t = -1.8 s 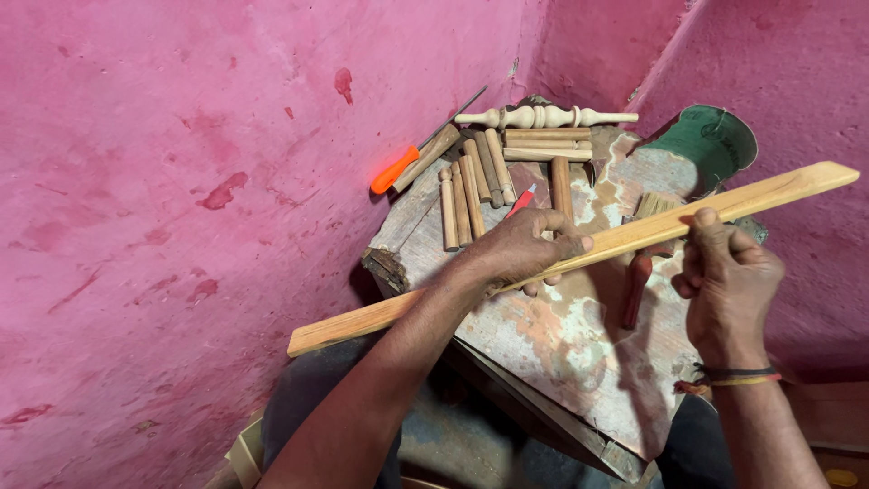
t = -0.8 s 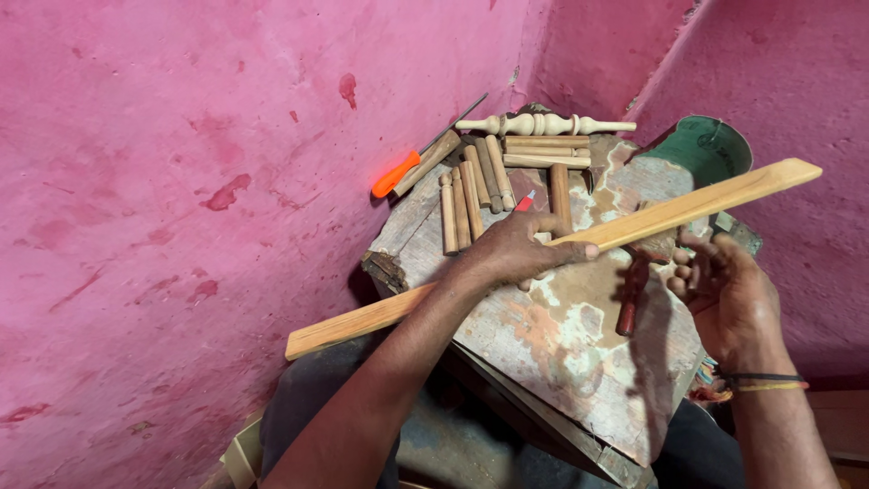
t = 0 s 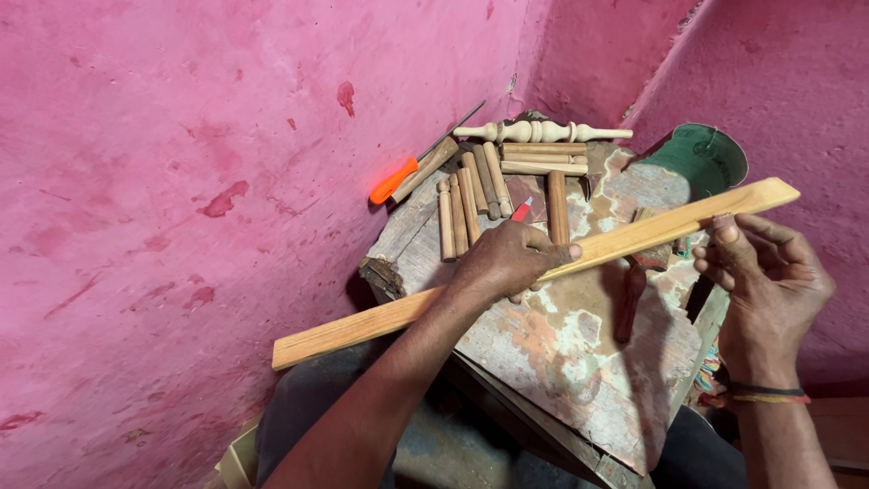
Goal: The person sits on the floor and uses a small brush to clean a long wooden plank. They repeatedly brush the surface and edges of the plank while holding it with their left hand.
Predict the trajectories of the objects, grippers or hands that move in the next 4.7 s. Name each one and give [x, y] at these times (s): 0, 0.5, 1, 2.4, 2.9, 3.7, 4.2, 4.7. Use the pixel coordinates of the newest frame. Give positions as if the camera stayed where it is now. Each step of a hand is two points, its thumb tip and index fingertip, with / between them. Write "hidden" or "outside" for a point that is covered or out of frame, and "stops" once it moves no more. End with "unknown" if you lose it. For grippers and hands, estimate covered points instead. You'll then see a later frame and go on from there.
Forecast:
small piece of sandpaper: [714, 221] [726, 215] [695, 219] [684, 218] [695, 217] [576, 251] [601, 241] [614, 240]
left hand: [581, 251]/[548, 271] [576, 247]/[546, 251] [574, 246]/[550, 254] [567, 240]/[547, 253] [563, 243]/[542, 263] [559, 239]/[540, 260] [564, 242]/[535, 269] [569, 243]/[544, 255]
right hand: [725, 227]/[734, 222] [739, 216]/[738, 228] [700, 228]/[698, 236] [692, 221]/[693, 236] [703, 219]/[704, 235] [598, 257]/[603, 260] [612, 256]/[615, 258] [623, 242]/[627, 249]

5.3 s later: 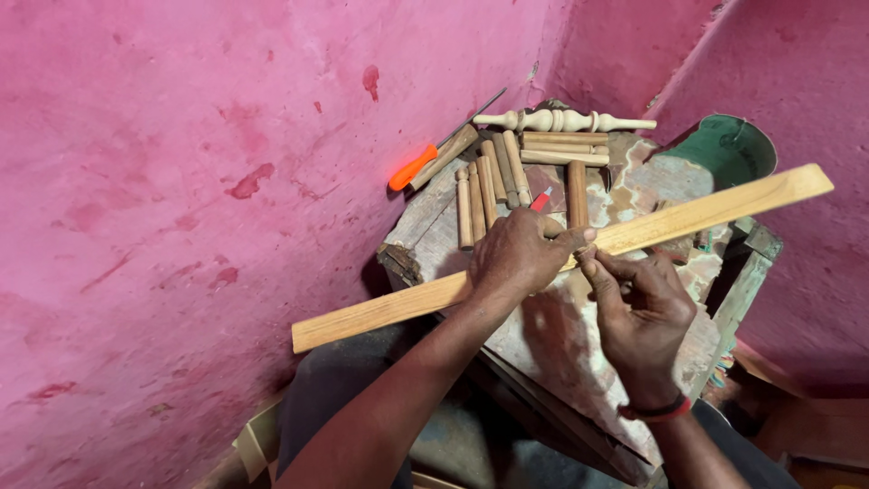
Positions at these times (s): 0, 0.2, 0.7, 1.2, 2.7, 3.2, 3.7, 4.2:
small piece of sandpaper: [584, 253] [681, 219] [650, 226] [658, 226] [578, 252] [582, 252] [666, 233] [739, 211]
left hand: [595, 239]/[568, 255] [591, 233]/[564, 253] [589, 230]/[561, 253] [590, 235]/[554, 266] [592, 242]/[562, 266] [596, 243]/[555, 248] [596, 244]/[556, 258] [595, 245]/[556, 265]
right hand: [597, 264]/[601, 264] [694, 222]/[699, 230] [662, 230]/[668, 238] [671, 235]/[676, 240] [588, 266]/[594, 264] [589, 265]/[591, 265] [682, 230]/[683, 245] [733, 219]/[734, 235]

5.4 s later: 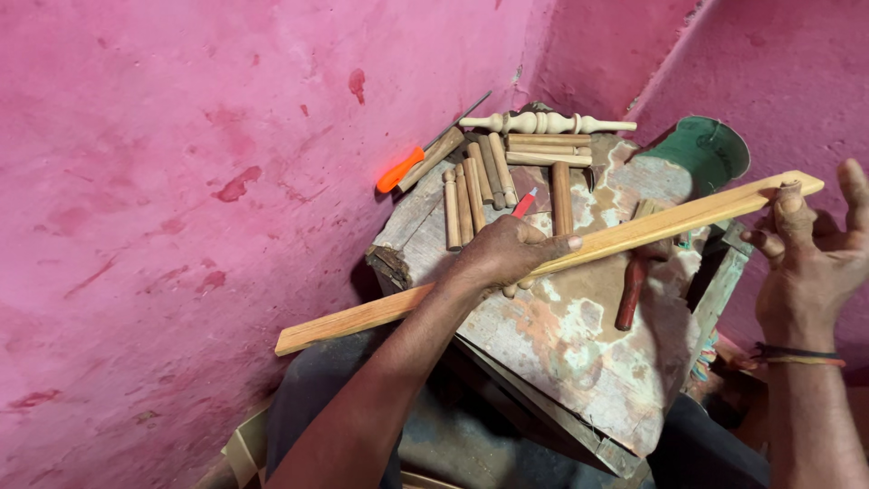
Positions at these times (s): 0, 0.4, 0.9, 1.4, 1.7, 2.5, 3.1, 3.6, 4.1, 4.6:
long wooden plank: [553, 258] [494, 273] [501, 272] [498, 271] [493, 274] [494, 272] [488, 274] [480, 280] [483, 278] [494, 277]
small piece of sandpaper: [789, 187] [717, 204] [571, 250] [572, 249] [696, 210] [546, 266] [593, 240] [602, 239] [599, 240] [585, 248]
left hand: [580, 244]/[546, 274] [586, 241]/[562, 254] [581, 229]/[558, 256] [580, 228]/[557, 251] [577, 230]/[557, 254] [573, 228]/[549, 249] [570, 225]/[553, 249] [567, 231]/[546, 251] [569, 229]/[549, 247] [570, 232]/[544, 262]
right hand: [791, 203]/[823, 183] [724, 212]/[736, 188] [583, 266]/[582, 268] [592, 259]/[593, 261] [695, 217]/[692, 221] [560, 270]/[566, 266] [601, 245]/[606, 245] [607, 243]/[613, 246] [608, 248]/[612, 247] [594, 258]/[599, 254]

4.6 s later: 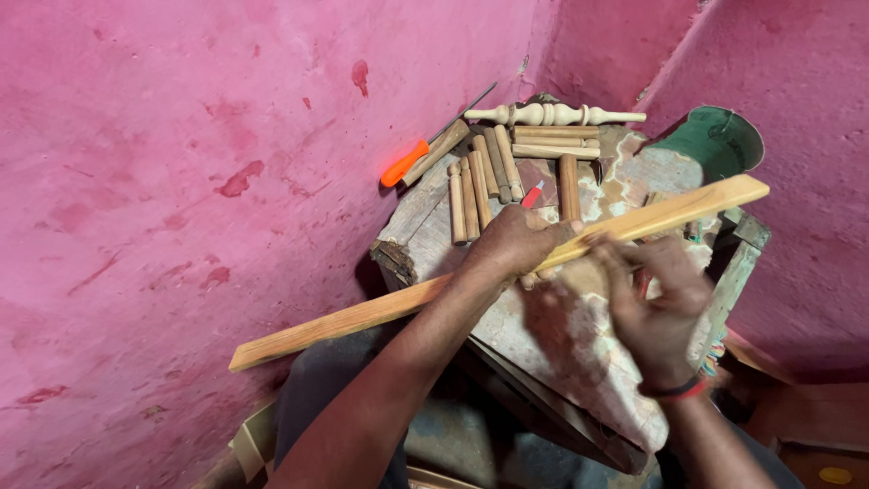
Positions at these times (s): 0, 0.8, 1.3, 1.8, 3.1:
small piece of sandpaper: [596, 242] [726, 204] [727, 204] [739, 208] [640, 234]
right hand: [605, 253]/[610, 248] [724, 210]/[728, 221] [726, 213]/[729, 221] [740, 210]/[740, 218] [647, 238]/[649, 236]

